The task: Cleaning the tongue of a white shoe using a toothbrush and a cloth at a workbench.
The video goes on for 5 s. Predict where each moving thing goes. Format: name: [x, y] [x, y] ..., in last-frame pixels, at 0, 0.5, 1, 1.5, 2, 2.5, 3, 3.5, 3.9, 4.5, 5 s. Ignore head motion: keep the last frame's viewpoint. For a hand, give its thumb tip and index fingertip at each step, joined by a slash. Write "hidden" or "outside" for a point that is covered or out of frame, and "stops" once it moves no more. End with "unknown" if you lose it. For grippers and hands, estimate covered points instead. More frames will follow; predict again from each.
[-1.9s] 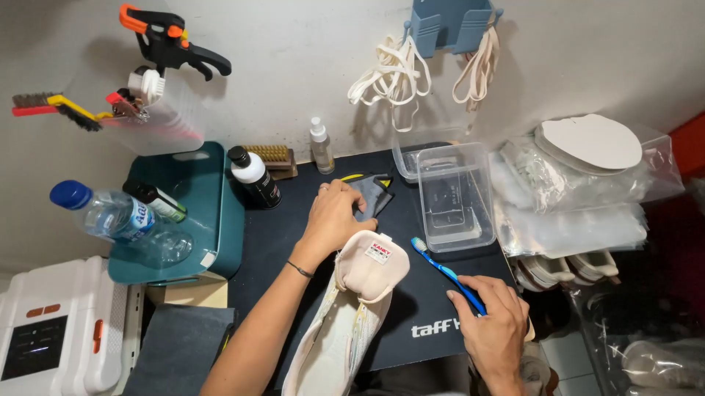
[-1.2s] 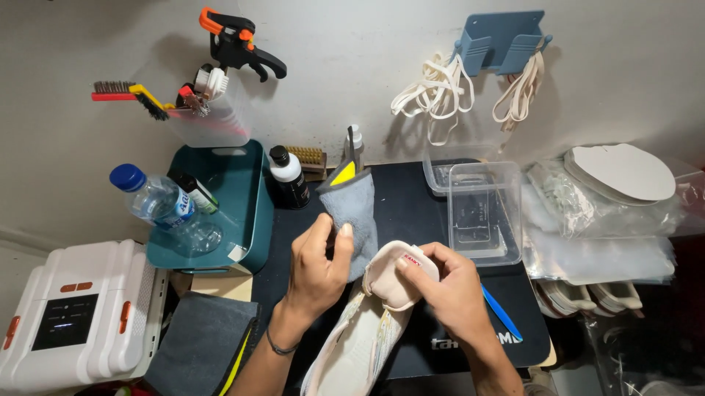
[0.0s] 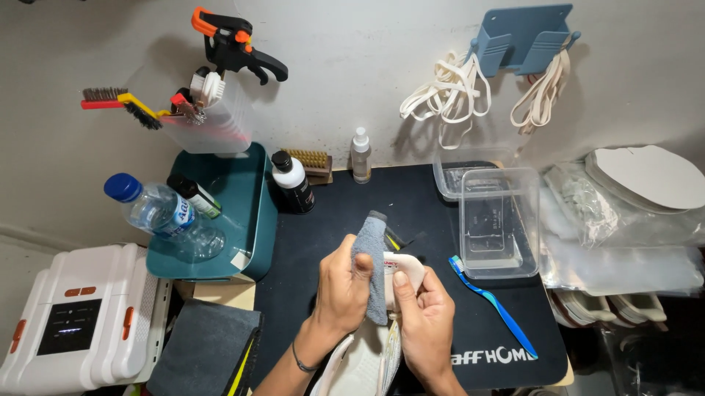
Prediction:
grey cloth with yellow underside: [372, 260] [365, 258] [360, 256] [356, 262] [373, 269] [353, 257] [366, 267] [363, 269] [346, 260] [358, 266] [355, 264]
left hand: [364, 258]/[359, 271] [352, 233]/[351, 274] [337, 226]/[349, 264] [331, 253]/[364, 238] [374, 246]/[355, 278] [338, 214]/[335, 254] [367, 247]/[357, 279] [372, 269]/[351, 284] [331, 238]/[350, 254] [368, 269]/[359, 278] [350, 242]/[352, 274]
right hand: [398, 274]/[389, 271] [387, 281]/[400, 301] [386, 284]/[403, 304] [376, 279]/[378, 290] [384, 285]/[380, 302] [393, 293]/[384, 299] [385, 286]/[384, 299] [383, 286]/[382, 281] [386, 283]/[388, 284] [382, 282]/[381, 270] [380, 279]/[383, 284]

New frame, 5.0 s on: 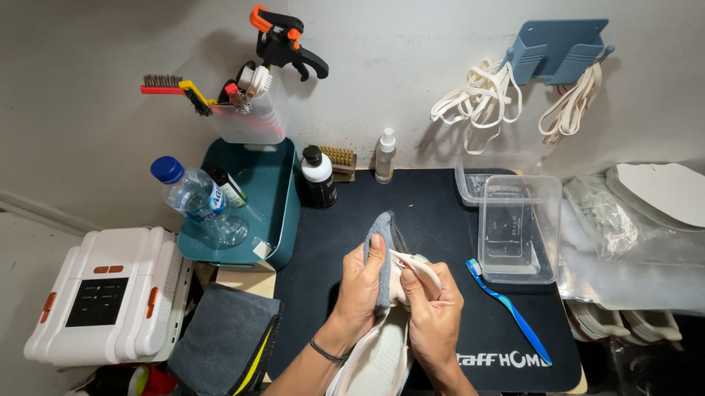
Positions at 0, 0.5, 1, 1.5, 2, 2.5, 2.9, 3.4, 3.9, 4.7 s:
white shoe: [392, 324] [390, 329] [391, 325] [390, 321] [394, 331] [389, 319] [390, 315] [395, 334] [397, 338] [396, 325]
grey cloth with yellow underside: [382, 255] [384, 263] [389, 254] [368, 254] [392, 256] [386, 242] [362, 235] [405, 272] [435, 279] [384, 206]
left hand: [380, 234]/[379, 265] [364, 249]/[394, 241] [380, 235]/[378, 268] [350, 223]/[379, 238] [400, 258]/[390, 272] [383, 227]/[380, 264] [344, 210]/[338, 248] [390, 292]/[416, 242] [433, 284]/[438, 266] [361, 178]/[376, 165]
right hand: [405, 271]/[408, 277] [415, 268]/[413, 266] [405, 274]/[410, 285] [420, 272]/[420, 280] [425, 273]/[415, 262] [421, 272]/[411, 280] [416, 287]/[428, 258] [420, 278]/[425, 259] [462, 291]/[425, 280] [482, 266]/[452, 244]

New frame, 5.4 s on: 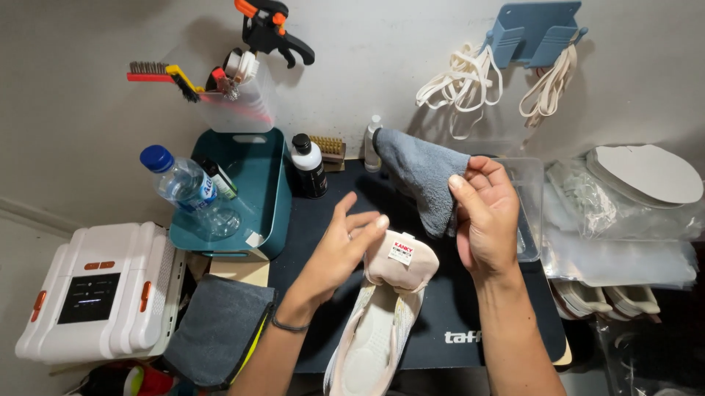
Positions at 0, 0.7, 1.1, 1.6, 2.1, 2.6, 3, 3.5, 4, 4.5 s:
white shoe: [386, 303] [374, 290] [374, 286] [377, 286] [378, 288] [377, 281] [372, 289] [375, 290] [375, 292] [378, 285]
grey cloth with yellow underside: [425, 176] [383, 209] [383, 216] [377, 206] [387, 202] [392, 198] [386, 231] [394, 213] [386, 224] [391, 208]
left hand: [386, 225]/[360, 201] [374, 232]/[376, 227] [369, 227]/[383, 222] [374, 233]/[386, 234] [370, 233]/[386, 227] [367, 233]/[381, 229] [364, 227]/[361, 255] [355, 231]/[372, 230] [363, 233]/[377, 230] [366, 233]/[380, 232]
right hand: [453, 177]/[469, 163] [394, 237]/[402, 250] [392, 225]/[382, 225] [393, 224]/[382, 198] [405, 206]/[394, 208] [419, 209]/[408, 201] [372, 258]/[407, 213] [400, 233]/[387, 240] [376, 245]/[381, 232] [383, 232]/[380, 227]

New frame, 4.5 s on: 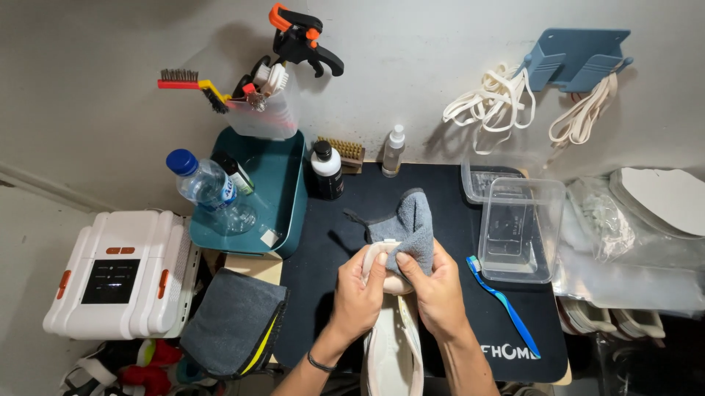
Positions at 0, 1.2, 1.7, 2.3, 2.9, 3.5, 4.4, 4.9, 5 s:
grey cloth with yellow underside: [410, 229] [402, 216] [443, 216] [423, 229] [393, 261] [429, 283] [413, 238] [400, 277] [420, 270]
left hand: [384, 254]/[397, 252] [390, 250]/[391, 267] [380, 245]/[388, 241] [382, 244]/[391, 238] [371, 234]/[375, 255] [368, 225]/[394, 233] [357, 226]/[396, 237] [359, 228]/[392, 249] [353, 230]/[391, 238]
right hand: [400, 253]/[397, 245] [398, 231]/[403, 245] [455, 221]/[448, 250] [414, 227]/[398, 244] [417, 298]/[395, 243] [430, 299]/[422, 292] [438, 264]/[416, 240] [428, 288]/[398, 293] [453, 273]/[423, 276]

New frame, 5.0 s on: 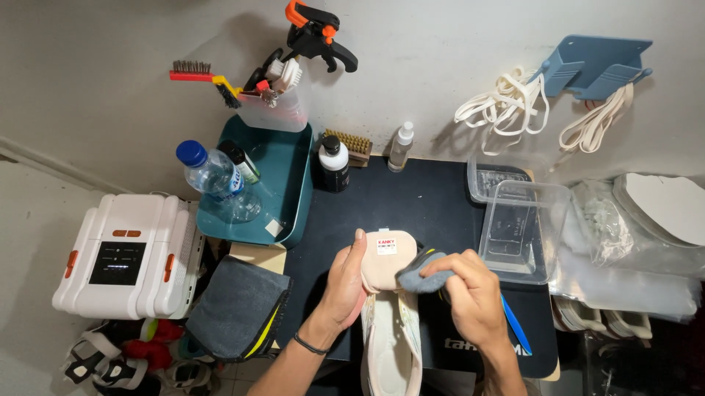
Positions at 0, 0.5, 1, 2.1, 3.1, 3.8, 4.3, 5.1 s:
grey cloth with yellow underside: [423, 273] [416, 243] [413, 250] [419, 222] [393, 193] stops
left hand: [360, 231]/[396, 239] [401, 251]/[403, 251] [398, 254]/[404, 253] [395, 262]/[403, 257] [373, 285]/[364, 260] [365, 287]/[360, 266] [340, 273]/[341, 281] [327, 275]/[337, 267]
right hand: [455, 278]/[426, 279] [430, 250]/[420, 247] [409, 250]/[406, 246] [443, 207]/[436, 208] [437, 248]/[424, 241] [419, 284]/[435, 262] [427, 283]/[427, 287] [432, 285]/[432, 287]

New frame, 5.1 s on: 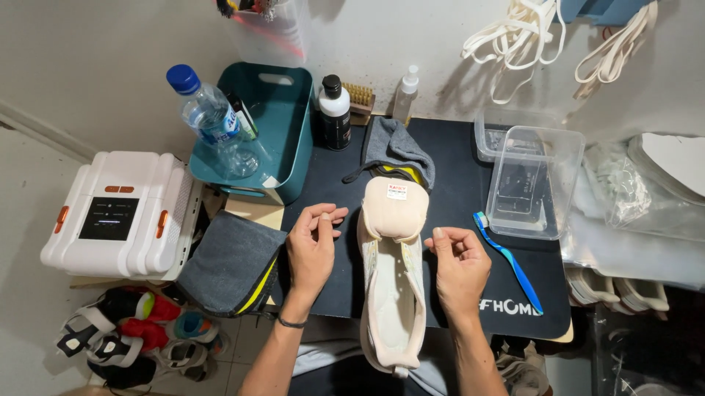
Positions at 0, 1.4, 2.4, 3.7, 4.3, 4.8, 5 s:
white shoe: [393, 262] [393, 262] [395, 230] [397, 221] stops
left hand: [326, 216]/[336, 209] [329, 215]/[342, 204] [374, 239]/[379, 194] [374, 169]/[381, 167] [388, 160]/[396, 167] [390, 171]/[399, 173] [389, 171]/[398, 174]
right hand: [437, 229]/[437, 232] [443, 223]/[431, 248] [425, 239]/[425, 194] [429, 175]/[418, 157] [436, 161]/[428, 174] [437, 167]/[425, 180] [435, 171]/[425, 180]

